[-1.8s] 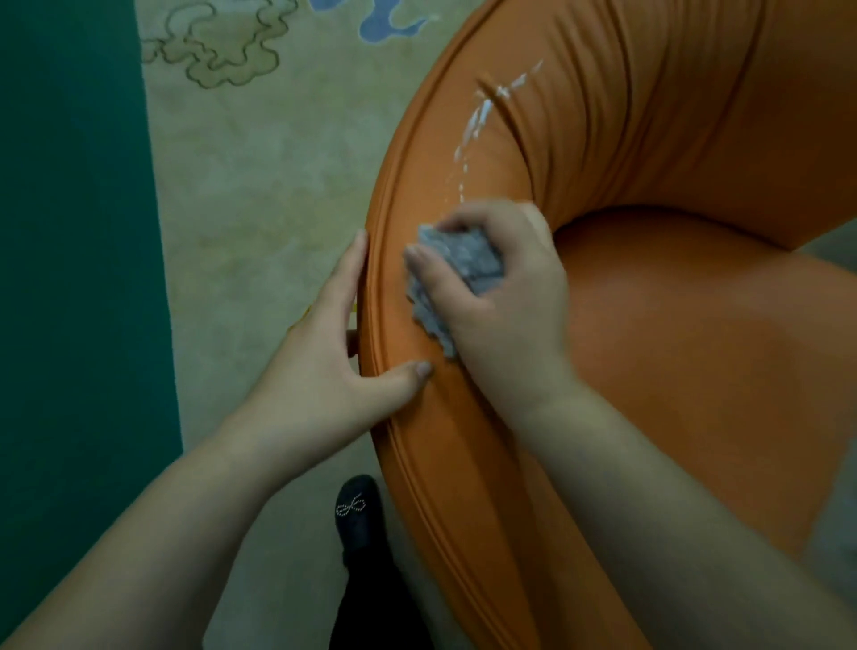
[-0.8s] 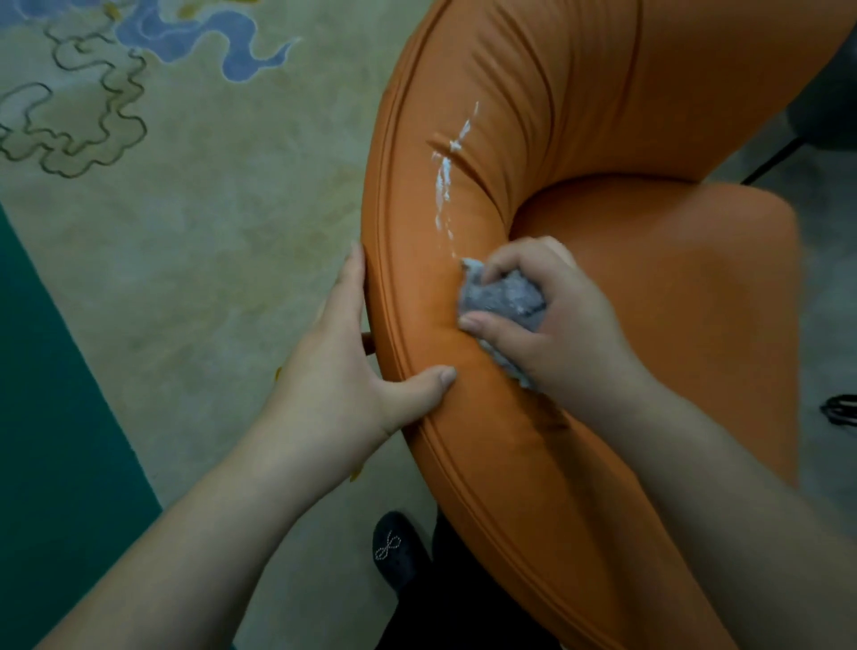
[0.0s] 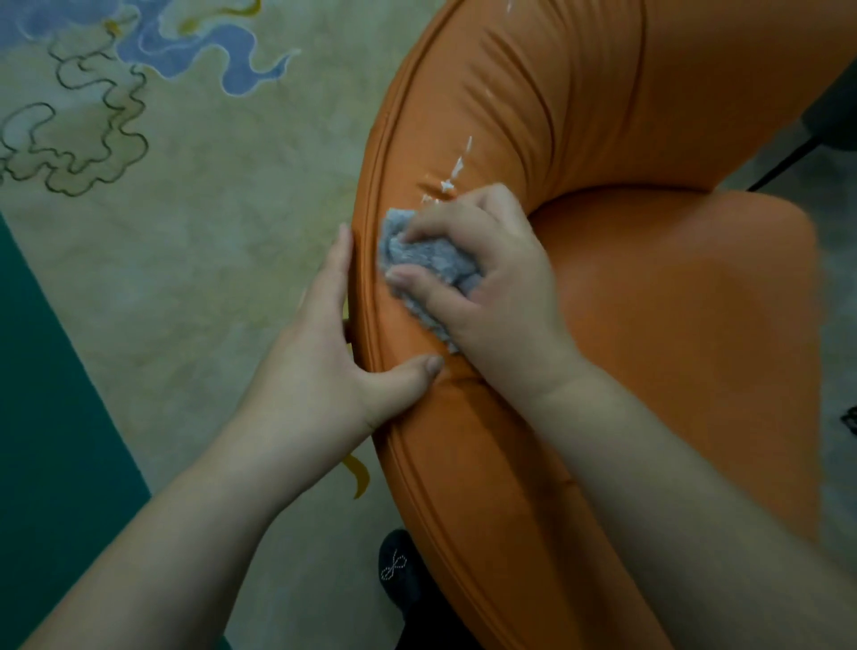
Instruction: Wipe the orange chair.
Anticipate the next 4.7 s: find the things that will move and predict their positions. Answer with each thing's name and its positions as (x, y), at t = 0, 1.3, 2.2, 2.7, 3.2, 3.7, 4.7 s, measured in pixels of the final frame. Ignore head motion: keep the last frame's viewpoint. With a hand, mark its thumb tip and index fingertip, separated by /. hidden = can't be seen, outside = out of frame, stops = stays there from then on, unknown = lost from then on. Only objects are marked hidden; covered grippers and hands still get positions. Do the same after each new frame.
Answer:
gray cleaning cloth: (427, 264) (465, 206) (504, 164) (506, 109) (524, 84) (571, 23) outside
left hand: (452, 369)/(350, 207) (449, 260)/(370, 116) (410, 216)/(400, 42) (421, 165)/(419, 24) (474, 71)/outside (480, 44)/outside outside
right hand: (392, 265)/(408, 235) (439, 199)/(447, 181) (484, 141)/(497, 131) (488, 88)/(506, 75) (487, 69)/(527, 60) outside outside

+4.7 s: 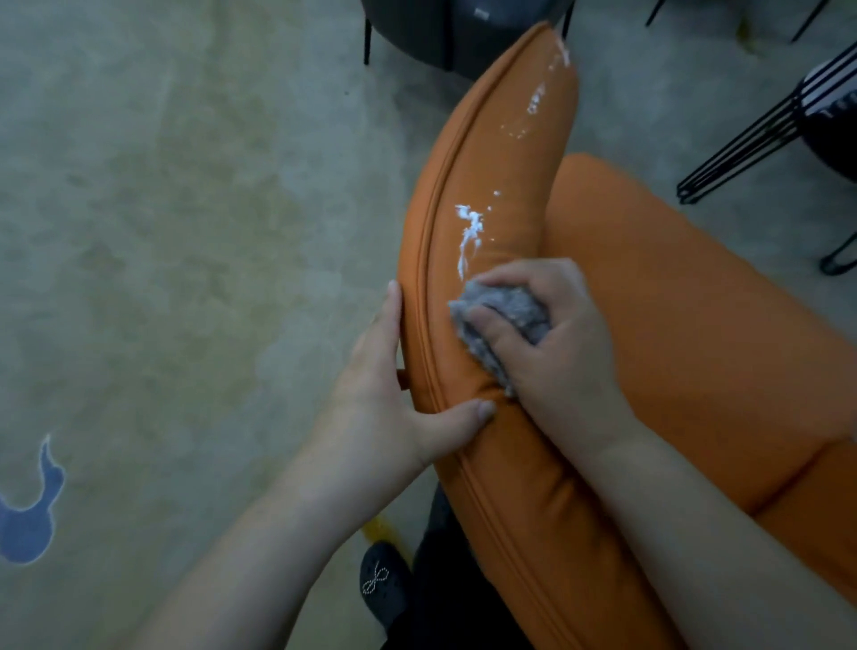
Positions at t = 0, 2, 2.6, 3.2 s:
gray cleaning cloth: (499, 319) (504, 208) (530, 260) (515, 172)
left hand: (497, 415)/(399, 272) (489, 314)/(424, 177) (461, 317)/(417, 173) (476, 205)/(455, 106)
right hand: (471, 309)/(482, 283) (474, 181)/(476, 179) (503, 254)/(513, 231) (476, 173)/(509, 144)

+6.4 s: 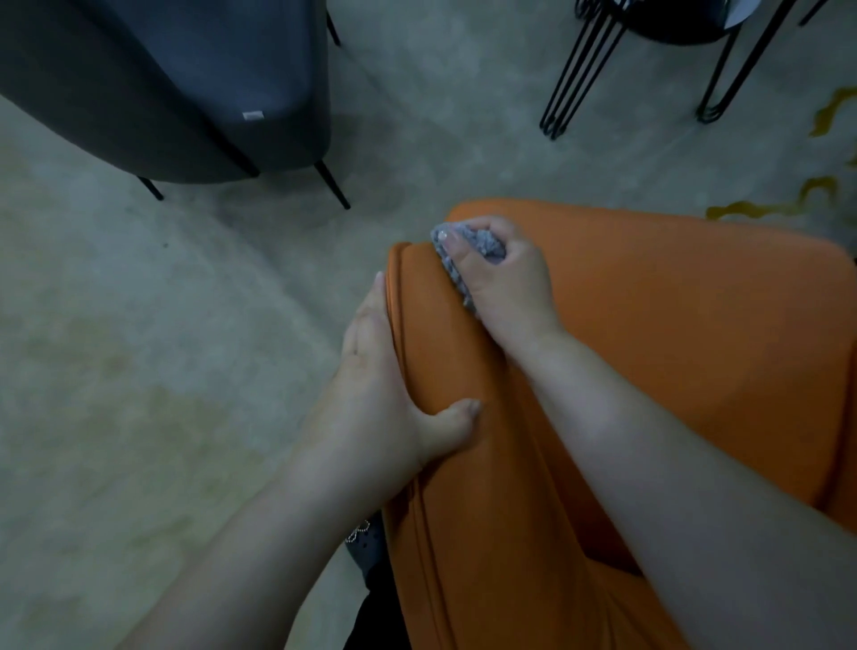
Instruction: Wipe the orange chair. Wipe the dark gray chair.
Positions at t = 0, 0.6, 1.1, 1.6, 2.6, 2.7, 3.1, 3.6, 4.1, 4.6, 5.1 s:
gray cleaning cloth: (467, 253) (477, 285) (584, 448) (601, 387) outside outside outside outside outside outside outside
right hand: (444, 232)/(450, 234) (454, 256)/(462, 261) (548, 412)/(554, 412) (572, 339)/(571, 340) outside outside outside outside outside outside outside

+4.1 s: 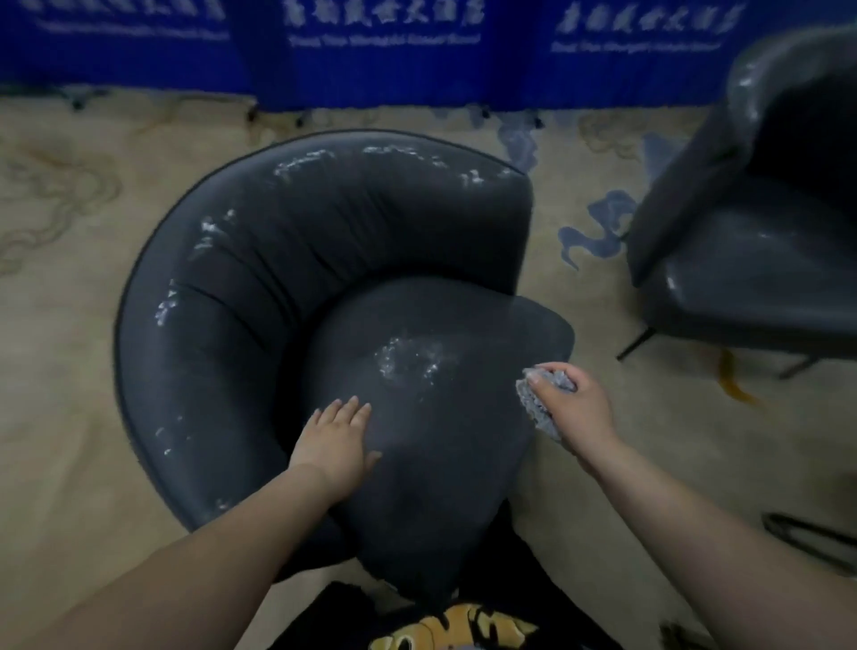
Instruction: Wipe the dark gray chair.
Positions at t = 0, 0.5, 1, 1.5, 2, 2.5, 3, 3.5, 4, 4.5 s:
gray cleaning cloth: (544, 395) (520, 323) (462, 317) (408, 312) (386, 309) (367, 375) (368, 375) (365, 306) (364, 317) (371, 347)
left hand: (381, 444)/(367, 393) (404, 430)/(368, 395) (415, 419)/(365, 394) (404, 421)/(349, 391) stops
right hand: (529, 376)/(533, 373) (503, 309)/(505, 305) (446, 310)/(445, 307) (402, 311)/(395, 301) (396, 309)/(381, 299) (379, 373)/(359, 375) (377, 371)/(363, 378) (370, 311)/(354, 298) (378, 317)/(360, 317) (379, 355)/(361, 344)

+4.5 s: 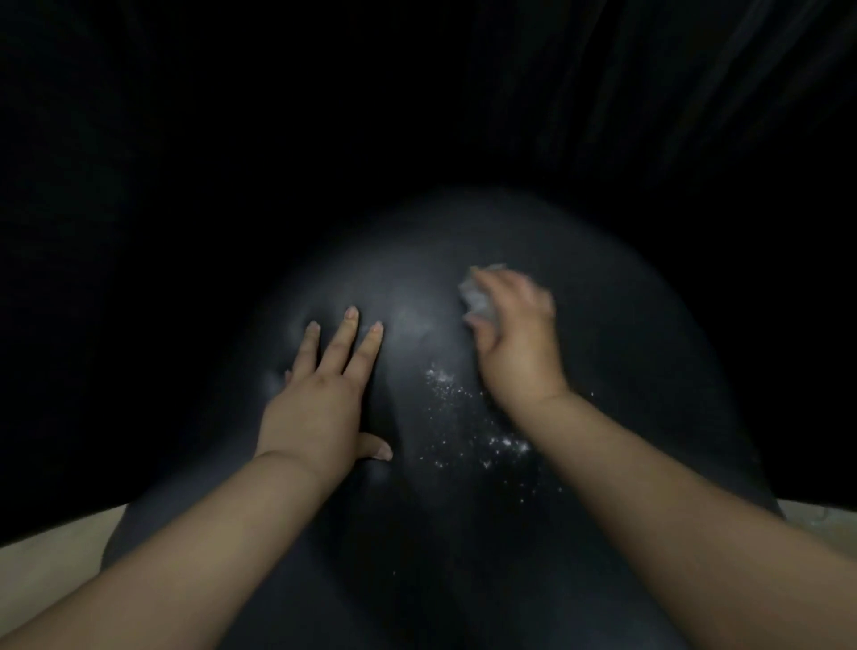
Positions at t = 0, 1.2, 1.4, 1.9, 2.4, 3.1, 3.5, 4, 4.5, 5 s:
gray cleaning cloth: (479, 298) (596, 369) (576, 388) (647, 435) (585, 441) (452, 448) (428, 496) (457, 540) (454, 557) outside
left hand: (394, 447)/(376, 311) (396, 475)/(362, 373) (396, 479)/(364, 376) (393, 479)/(364, 370) (384, 532)/(359, 410) (311, 520)/(302, 434) (301, 566)/(293, 464) (290, 607)/(284, 493) (208, 645)/(217, 498) unknown
right hand: (476, 322)/(473, 275) (592, 402)/(587, 362) (582, 413)/(575, 375) (640, 456)/(646, 422) (585, 458)/(585, 431) (465, 473)/(449, 444) (443, 519)/(428, 486) (464, 563)/(456, 520) (449, 532)/(446, 501) (629, 588)/(637, 487)

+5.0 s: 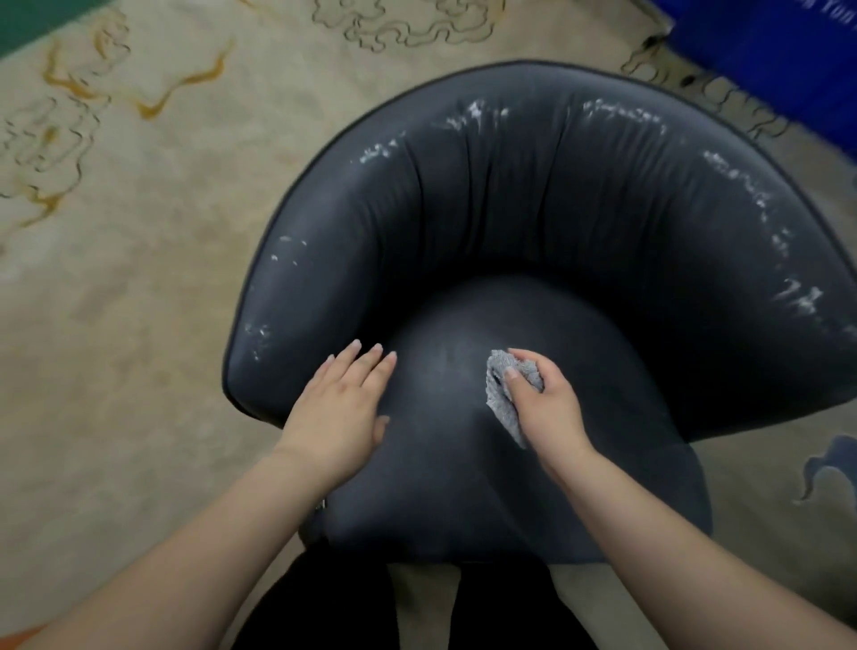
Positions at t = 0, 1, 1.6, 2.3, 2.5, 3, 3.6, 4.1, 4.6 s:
gray cleaning cloth: (510, 389) (329, 332) (305, 314) (267, 311) (299, 339) (284, 329) (305, 278) (285, 245) (326, 239)
left hand: (390, 409)/(391, 342) (246, 316)/(267, 248) (254, 271)/(288, 185) (261, 286)/(300, 188) (256, 286)/(301, 188) (249, 284)/(297, 187) (254, 267)/(301, 188) (251, 266)/(294, 186) (250, 262)/(290, 184)
right hand: (507, 369)/(505, 352) (338, 317)/(343, 298) (319, 301)/(324, 281) (262, 304)/(282, 287) (294, 340)/(306, 318) (280, 318)/(300, 302) (295, 275)/(310, 254) (275, 241)/(290, 218) (319, 230)/(328, 213)

